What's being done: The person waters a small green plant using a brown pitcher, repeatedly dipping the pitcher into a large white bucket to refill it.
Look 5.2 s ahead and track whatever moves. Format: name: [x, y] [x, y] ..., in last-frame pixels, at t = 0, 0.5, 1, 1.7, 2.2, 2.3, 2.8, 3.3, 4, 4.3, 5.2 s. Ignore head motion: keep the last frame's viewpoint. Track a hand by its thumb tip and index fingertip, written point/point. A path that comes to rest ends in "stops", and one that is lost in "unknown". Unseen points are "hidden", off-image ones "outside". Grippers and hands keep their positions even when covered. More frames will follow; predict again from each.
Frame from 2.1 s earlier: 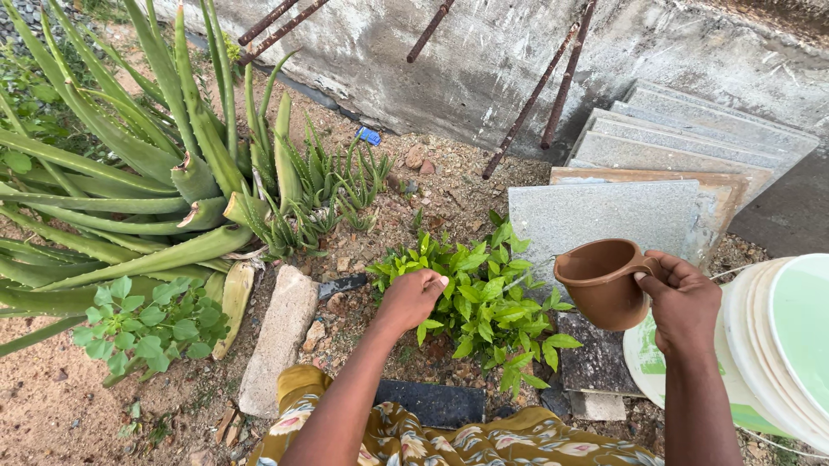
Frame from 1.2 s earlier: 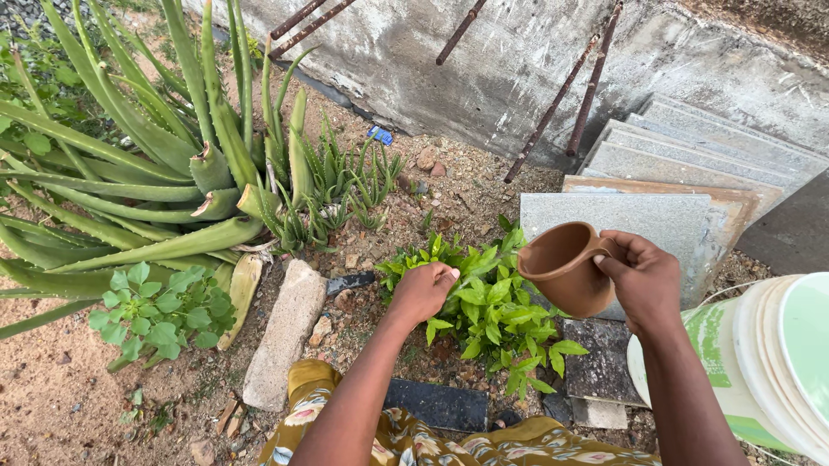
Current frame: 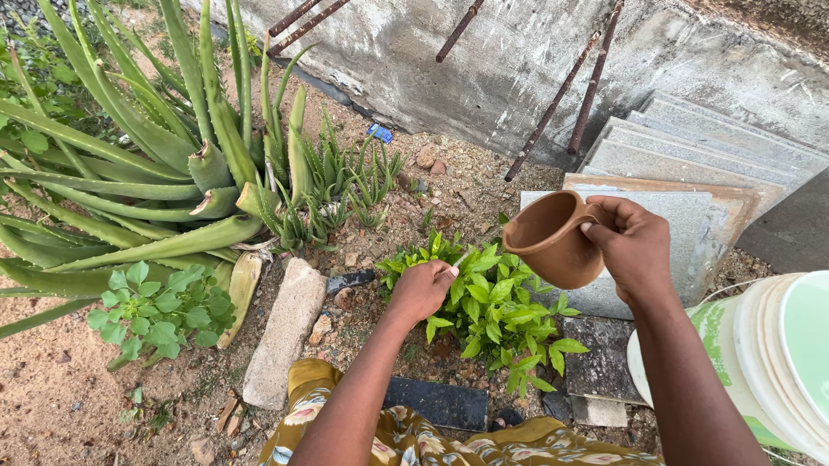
brown pitcher: [554, 238] [584, 247] [610, 258] [644, 276] [665, 286] [669, 289] [658, 285] [614, 259] [566, 229] [549, 217] [530, 193]
left hand: [452, 276]/[450, 275] [457, 274]/[451, 274] [456, 274]/[450, 273] [457, 275]/[452, 274] [457, 275]/[451, 275] [457, 275]/[452, 276] [457, 273]/[451, 274] [457, 273]/[452, 275] [455, 270]/[449, 270] [448, 265]/[444, 265] [429, 259]/[428, 255]
right hand: [586, 227]/[588, 203] [619, 235]/[621, 212] [646, 246]/[650, 224] [684, 264]/[688, 241] [707, 275]/[714, 254] [711, 278]/[718, 256] [698, 272]/[702, 251] [649, 242]/[652, 222] [596, 212]/[597, 190] [578, 199]/[576, 178] [552, 168]/[552, 146]

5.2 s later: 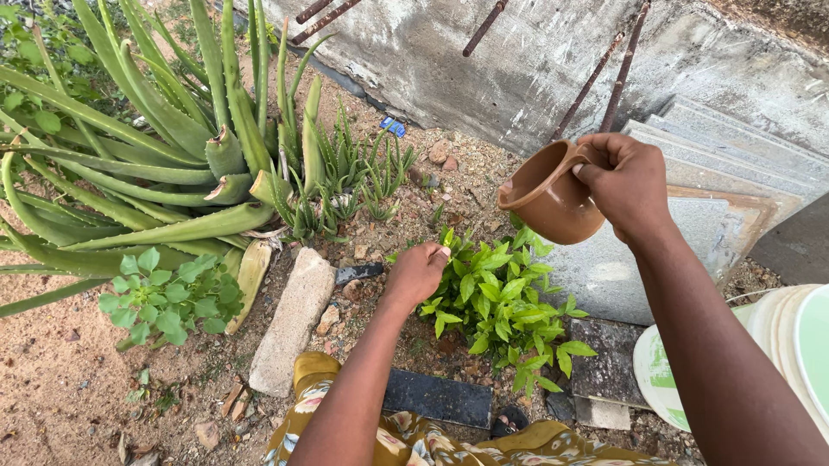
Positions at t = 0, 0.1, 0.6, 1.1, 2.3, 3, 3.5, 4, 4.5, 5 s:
brown pitcher: [553, 193] [553, 190] [557, 183] [569, 180] [591, 194] [631, 218] [663, 237] [671, 256] [677, 275] [703, 297]
left hand: [445, 255]/[443, 251] [444, 256]/[443, 252] [447, 251]/[443, 249] [448, 256]/[445, 254] [451, 259]/[448, 257] [452, 258]/[448, 257] [455, 260]/[450, 259] [456, 262]/[450, 262] [457, 264]/[451, 262] [456, 270]/[451, 270]
right hand: [578, 168]/[579, 146] [577, 164]/[579, 143] [581, 155]/[580, 135] [594, 150]/[596, 130] [629, 170]/[630, 149] [668, 193]/[669, 173] [701, 214]/[704, 192] [708, 234]/[714, 213] [713, 254]/[718, 234] [771, 305]/[780, 284]

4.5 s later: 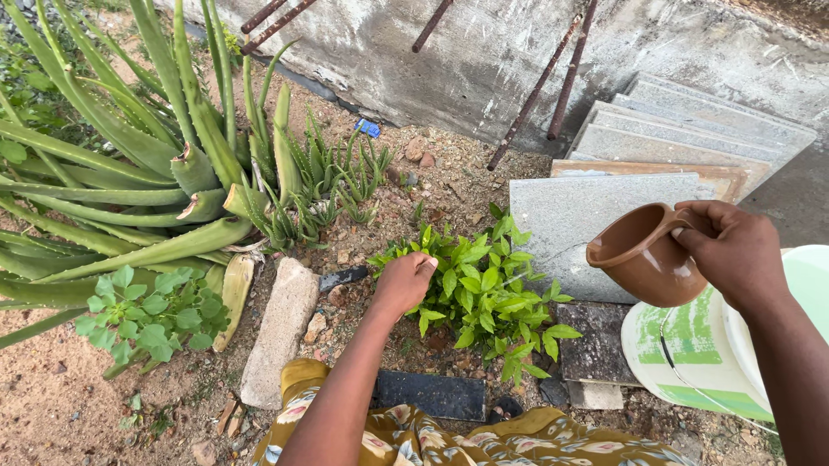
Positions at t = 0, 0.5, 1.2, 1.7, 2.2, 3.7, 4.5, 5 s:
brown pitcher: [648, 254] [678, 273] [826, 365] [805, 354] outside [551, 270] [563, 274] [571, 275]
left hand: [434, 262]/[429, 261] [434, 269]/[429, 269] [436, 284]/[430, 282] [440, 287]/[435, 285] [445, 286]/[438, 285] [525, 288]/[517, 269] [435, 265]/[435, 261] [444, 281]/[438, 276]
right hand: [679, 231]/[683, 210] [742, 275]/[749, 254] outside [826, 348]/outside outside [591, 278]/[597, 270] [596, 271]/[599, 264] [605, 271]/[609, 263]

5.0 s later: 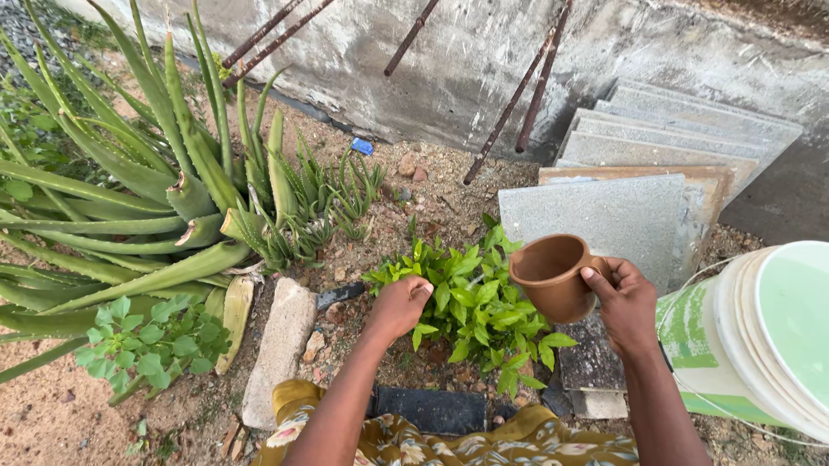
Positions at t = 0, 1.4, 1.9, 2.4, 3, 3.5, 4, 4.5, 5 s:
brown pitcher: [554, 277] [586, 279] [592, 281] [590, 283] [595, 282] [596, 283] [592, 284] [583, 284] [570, 287]
right hand: [587, 272]/[591, 263] [621, 273]/[625, 265] [625, 273]/[630, 265] [625, 275]/[630, 268] [629, 274]/[635, 267] [630, 275]/[636, 268] [626, 276]/[633, 269] [617, 276]/[621, 269] [604, 280]/[607, 273]

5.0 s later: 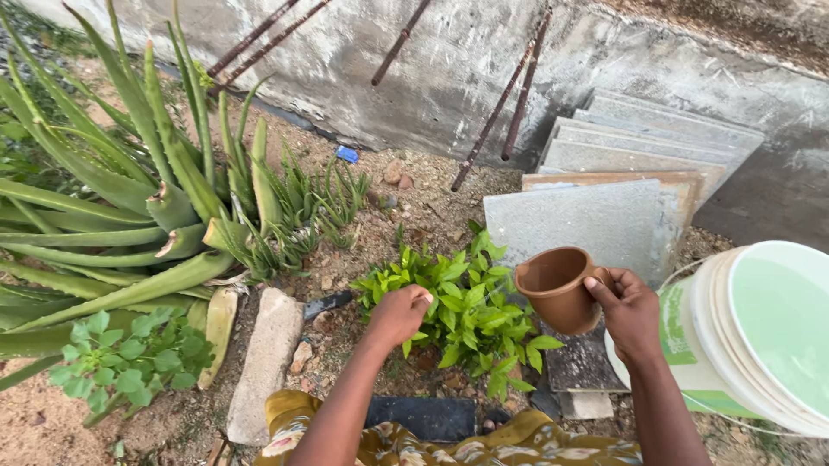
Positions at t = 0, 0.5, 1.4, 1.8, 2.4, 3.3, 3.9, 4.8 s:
brown pitcher: [560, 289] [545, 278] [499, 244] [502, 238] [541, 237] [575, 258] [594, 263] [614, 261]
right hand: [592, 280]/[595, 273] [573, 267]/[577, 262] [523, 231]/[527, 225] [526, 222]/[530, 216] [568, 222]/[572, 216] [606, 242]/[609, 235] [628, 247]/[632, 240] [651, 244]/[654, 239]

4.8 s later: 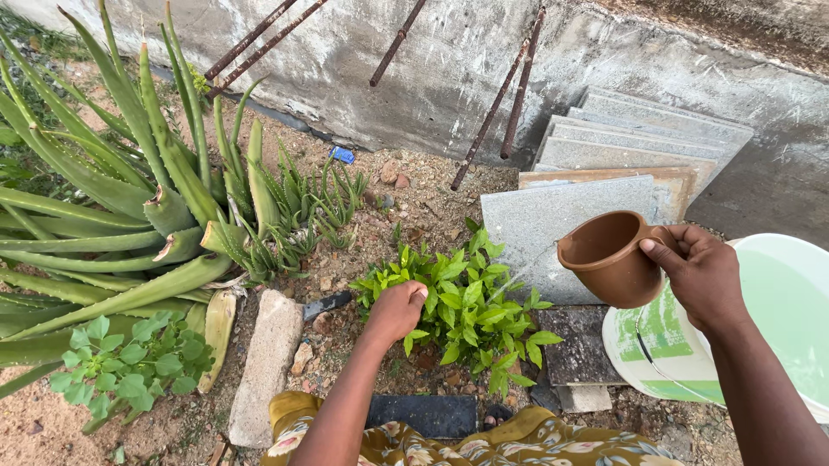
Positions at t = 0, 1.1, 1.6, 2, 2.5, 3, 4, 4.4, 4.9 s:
brown pitcher: [611, 258] [568, 231] [538, 206] [516, 181] [496, 160] [500, 158] [558, 190] [576, 214] [597, 231]
right hand: [648, 241]/[651, 237] [601, 213]/[603, 205] [569, 183]/[571, 175] [545, 153]/[548, 147] [522, 127]/[526, 119] [525, 124]/[528, 116] [584, 161]/[587, 155] [606, 185]/[608, 179] [629, 207]/[630, 204]

